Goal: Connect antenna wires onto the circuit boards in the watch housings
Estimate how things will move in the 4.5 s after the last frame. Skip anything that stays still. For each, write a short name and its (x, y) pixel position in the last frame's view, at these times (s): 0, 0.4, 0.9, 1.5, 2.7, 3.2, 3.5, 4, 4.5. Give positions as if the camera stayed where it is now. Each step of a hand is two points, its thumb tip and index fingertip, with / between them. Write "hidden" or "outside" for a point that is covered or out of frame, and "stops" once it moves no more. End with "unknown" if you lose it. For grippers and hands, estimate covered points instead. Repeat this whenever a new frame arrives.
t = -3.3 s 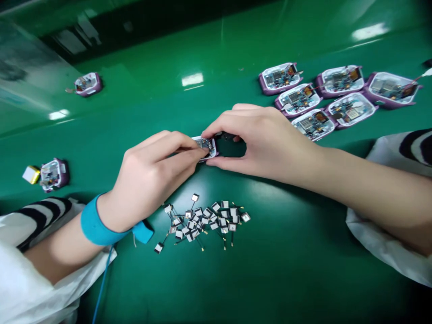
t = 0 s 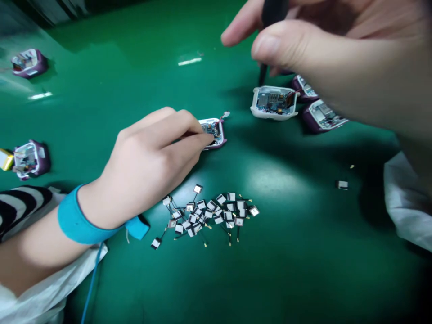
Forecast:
black tweezers: (269, 36) (241, 108) (232, 120) (229, 140) (225, 126) (259, 77) (261, 89) (260, 96) (259, 97)
left hand: (208, 148)/(209, 144) (205, 148)/(207, 144) (202, 147)/(204, 147) (199, 148)/(209, 144) (198, 147)/(202, 149) (199, 140)/(207, 149) (205, 142)/(209, 144) (206, 146)/(214, 140) (205, 147)/(216, 136)

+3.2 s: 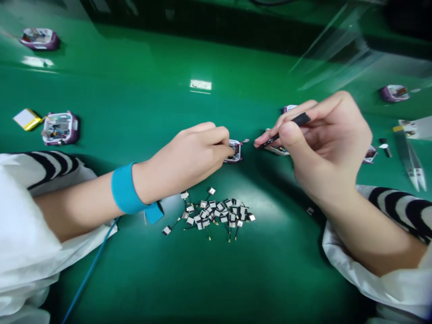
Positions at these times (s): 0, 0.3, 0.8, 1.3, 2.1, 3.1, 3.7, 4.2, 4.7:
black tweezers: (286, 129) (284, 134) (282, 138) (281, 138) (268, 148) (263, 142) stops
left hand: (228, 152)/(226, 161) (233, 155)/(230, 157) (231, 159)/(235, 156) (231, 159)/(240, 153) (231, 155)/(244, 153) (231, 159)/(236, 158) (231, 159)/(236, 157) (232, 160)/(236, 159) (231, 156)/(231, 157)
right hand: (279, 128)/(307, 133) (277, 132)/(299, 135) (276, 139)/(297, 141) (273, 141)/(294, 141) (252, 149)/(250, 154) (240, 161)/(240, 132) (239, 162)/(239, 137) stops

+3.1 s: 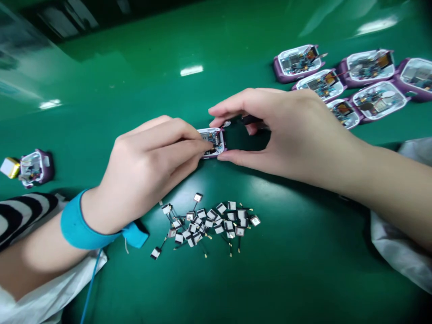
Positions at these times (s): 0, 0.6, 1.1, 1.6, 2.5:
right hand: (223, 154)/(211, 117) (222, 156)/(212, 124) (221, 157)/(213, 126) stops

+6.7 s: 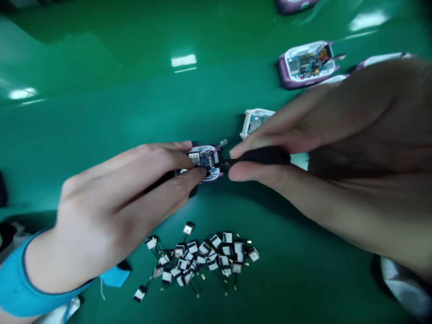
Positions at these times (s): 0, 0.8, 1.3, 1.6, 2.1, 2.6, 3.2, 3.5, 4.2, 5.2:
purple watch housing with circuit board: (203, 164) (197, 168) (197, 169) (201, 171) (204, 167) (207, 169) (202, 170) (176, 188) (172, 185) hidden
purple watch housing with circuit board: (296, 5) (296, 5) (296, 5) (296, 5) (296, 5) (296, 5) (296, 5) (296, 5) (296, 5) (225, 89)
black tweezers: hidden (230, 184) (222, 180) (222, 188) (221, 186) (222, 189) hidden hidden hidden hidden
small square antenna with wire: (198, 159) hidden hidden hidden hidden hidden hidden hidden (254, 195) (254, 195)
left hand: (192, 187)/(197, 183) (177, 183)/(190, 190) (179, 183)/(188, 189) (184, 183)/(191, 193) (188, 184)/(191, 188) (186, 183)/(193, 187) (186, 180)/(195, 179) (171, 182)/(191, 170) (160, 257)/(193, 268) (191, 89)/(197, 88)

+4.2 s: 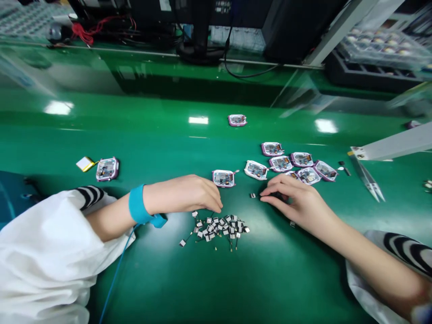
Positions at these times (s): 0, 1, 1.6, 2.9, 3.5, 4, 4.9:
purple watch housing with circuit board: (223, 178) (247, 173) (227, 181) (225, 178) (211, 132) (197, 125) (197, 125)
purple watch housing with circuit board: (237, 120) (243, 149) (241, 149) (241, 149) (241, 149) (241, 149) (230, 172)
small square antenna with wire: hidden hidden hidden (221, 167) (204, 143) (208, 149) hidden
left hand: (215, 206)/(224, 220) (234, 148)/(235, 148) (224, 184)/(225, 184) (219, 170)/(224, 168) (202, 148)/(206, 144) (208, 155)/(211, 151) (225, 179)/(230, 180)
right hand: (267, 199)/(265, 197) (243, 185)/(240, 166) (239, 168)/(235, 171) (231, 188)/(232, 169) (214, 143)/(216, 119) (244, 148)/(241, 129) (229, 183)/(227, 162)

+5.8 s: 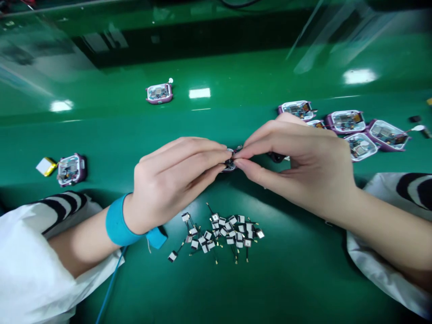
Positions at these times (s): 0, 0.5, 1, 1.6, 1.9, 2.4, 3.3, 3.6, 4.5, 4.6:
purple watch housing with circuit board: (224, 160) (225, 161) (229, 160) (232, 160) (232, 160) (233, 161) (233, 161) (233, 159) stops
left hand: (222, 170)/(241, 162) (221, 167)/(233, 168) (224, 168)/(230, 165) (224, 169)/(229, 164) (225, 171)/(229, 166) (226, 170)/(231, 165) (221, 170)/(229, 166) (221, 173)/(230, 168) (216, 171)/(228, 165) (216, 171)/(227, 165)
right hand: (241, 158)/(239, 166) (231, 173)/(228, 147) (230, 171)/(224, 148) (229, 171)/(226, 153) stops

